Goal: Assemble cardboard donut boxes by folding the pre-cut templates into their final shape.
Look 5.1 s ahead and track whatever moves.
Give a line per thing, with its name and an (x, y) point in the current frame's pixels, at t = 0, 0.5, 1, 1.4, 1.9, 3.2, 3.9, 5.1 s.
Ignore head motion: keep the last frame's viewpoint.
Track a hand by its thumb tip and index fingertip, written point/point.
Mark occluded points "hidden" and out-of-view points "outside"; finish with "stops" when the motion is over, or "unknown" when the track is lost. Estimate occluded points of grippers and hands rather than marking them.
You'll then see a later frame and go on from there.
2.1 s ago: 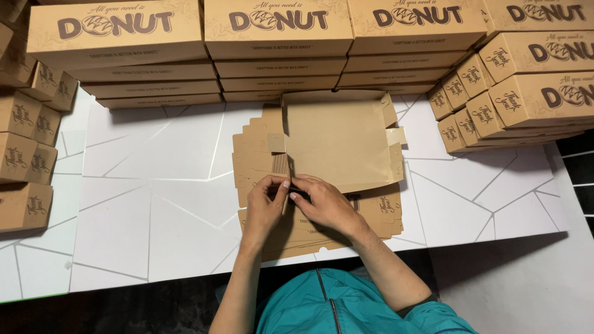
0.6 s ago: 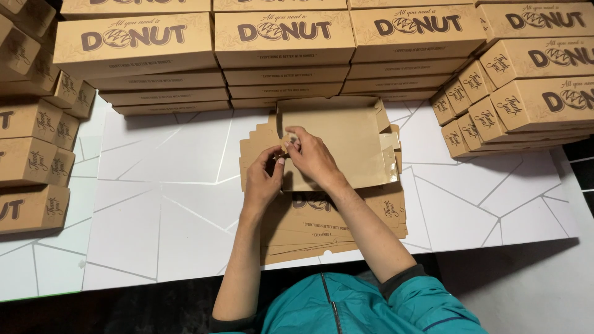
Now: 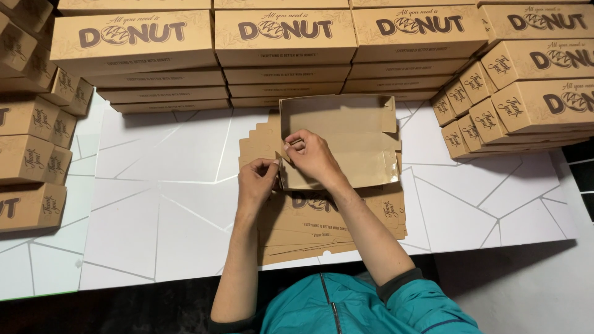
brown cardboard donut box: (339, 144) (352, 165) (357, 166) (360, 165) (364, 165) (363, 164) (363, 165) (352, 161)
left hand: (278, 162)/(280, 165) (279, 158)/(281, 156) (293, 161)/(290, 156) (294, 164)/(289, 157) (305, 170)/(297, 159) (305, 173)/(300, 164) (307, 172)/(301, 161) (297, 182)/(290, 142)
right hand: (290, 151)/(288, 142) (295, 180)/(300, 171) (280, 175)/(290, 153) (288, 171)/(309, 156) (296, 169)/(313, 156) (293, 166)/(311, 151) (297, 170)/(307, 160) (295, 177)/(309, 205)

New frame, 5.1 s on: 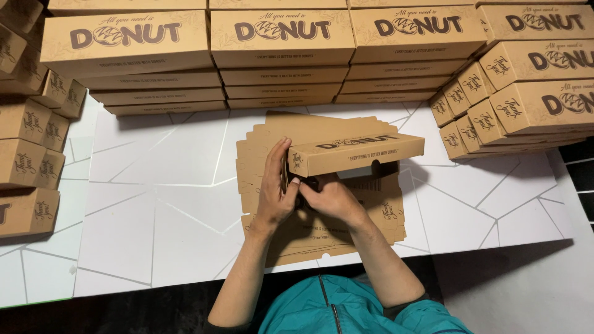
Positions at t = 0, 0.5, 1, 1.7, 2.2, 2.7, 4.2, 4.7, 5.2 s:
brown cardboard donut box: (351, 160) (333, 159) (318, 155) (311, 164) (309, 163) (310, 156) (299, 150) (294, 161) (292, 159)
left hand: (296, 181)/(289, 142) (265, 175)/(266, 141) (255, 166)/(252, 148) (373, 179)/(355, 162) (371, 192)/(367, 171) (371, 201)/(373, 180) (368, 162)/(344, 151) (343, 180)/(340, 169) (349, 182)/(344, 171)
right hand: (294, 176)/(309, 204) (341, 175)/(344, 170) (380, 152)/(382, 140) (371, 158)/(370, 140) (374, 148)/(375, 138) (376, 146)/(375, 140) (357, 182)/(369, 157) (356, 183)/(361, 172) (353, 183)/(357, 175)

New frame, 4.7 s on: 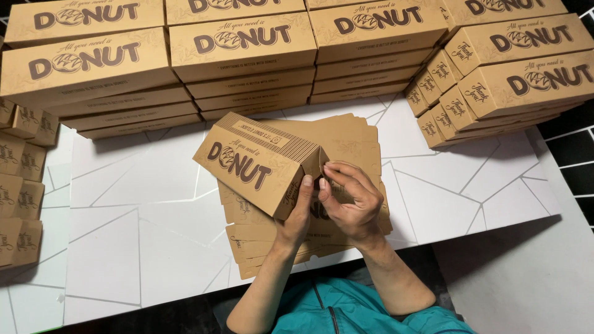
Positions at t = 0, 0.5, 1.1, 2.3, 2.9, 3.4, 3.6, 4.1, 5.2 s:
brown cardboard donut box: (260, 164) (259, 163) (259, 163) (261, 164) (258, 173) (263, 161) (259, 161) (278, 156) (286, 132)
left hand: (312, 178)/(309, 167) (319, 179)/(314, 169) (313, 182)/(312, 170) (317, 183)/(311, 166) (315, 173)/(319, 172) (323, 172)/(318, 170) (334, 181)/(326, 157) (271, 173)/(274, 171) (226, 144)/(223, 119)
right hand: (321, 180)/(324, 168) (320, 180)/(323, 171) (318, 184)/(321, 174) (317, 182)/(315, 174) (317, 192)/(321, 160) (320, 191)/(334, 142) (327, 201)/(342, 144) (332, 178)/(344, 141) (343, 122)/(343, 127)

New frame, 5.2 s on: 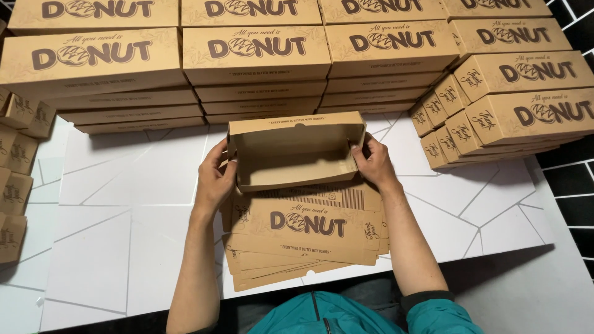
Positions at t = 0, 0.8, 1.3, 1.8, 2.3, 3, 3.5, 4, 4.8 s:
brown cardboard donut box: (295, 151) (296, 167) (300, 169) (296, 165) (295, 157) (298, 154) (299, 157) stops
left hand: (235, 160)/(234, 134) (232, 173)/(238, 148) (237, 199)/(242, 161) (252, 182)/(241, 153) (233, 163)/(230, 143) (247, 171)/(238, 151) (249, 176)/(240, 153) (250, 173)/(247, 151) (247, 169)/(251, 152)
right hand: (352, 145)/(352, 150) (355, 161)/(348, 139) (358, 174)/(349, 141) (350, 167)/(347, 142) (349, 157)/(344, 146) (353, 154)/(358, 139) (347, 154)/(358, 146) (354, 154)/(357, 149) (354, 150)/(360, 145)

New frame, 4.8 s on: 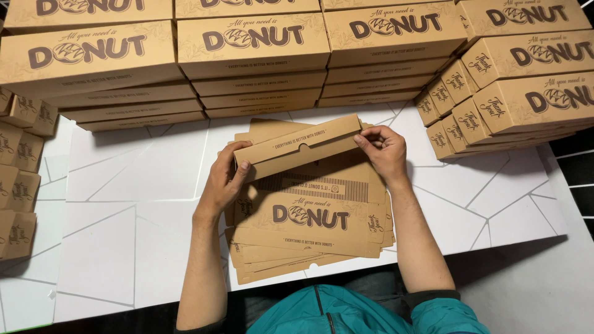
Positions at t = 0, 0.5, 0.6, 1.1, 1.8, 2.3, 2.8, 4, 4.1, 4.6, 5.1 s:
left hand: (246, 158)/(250, 141) (274, 189)/(251, 144) (268, 181)/(247, 144) (264, 169)/(239, 132) (282, 166)/(289, 142) (249, 155)/(248, 138) (268, 160)/(250, 136) (260, 171)/(253, 136) (263, 172)/(259, 137) (272, 158)/(269, 141) (259, 161)/(254, 148)
right hand: (356, 137)/(362, 132) (362, 140)/(360, 122) (361, 138)/(356, 119) (357, 142)/(352, 129) (303, 165)/(298, 140) (341, 144)/(343, 123) (330, 146)/(342, 123) (332, 151)/(337, 126) (326, 151)/(334, 124) (341, 140)/(337, 126) (359, 150)/(359, 121)

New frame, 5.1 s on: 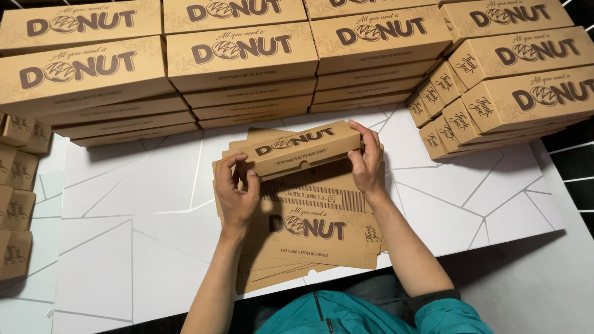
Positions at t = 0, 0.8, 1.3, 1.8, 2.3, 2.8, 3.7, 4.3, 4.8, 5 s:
brown cardboard donut box: (295, 151) (293, 158) (291, 148) (293, 144) (293, 143) (317, 139) outside (494, 165) stops
left hand: (252, 170)/(246, 157) (250, 167)/(227, 155) (237, 163)/(225, 148) (222, 163)/(232, 147) (244, 179)/(236, 161) (223, 165)/(220, 147) (214, 166)/(211, 146) stops
right hand: (351, 155)/(350, 126) (339, 147)/(342, 141) (344, 147)/(350, 124) (331, 139)/(329, 141) (333, 133)/(335, 137) (364, 139)/(374, 125) outside (541, 165)/(540, 168) (525, 170)/(549, 172) (506, 172)/(523, 174)

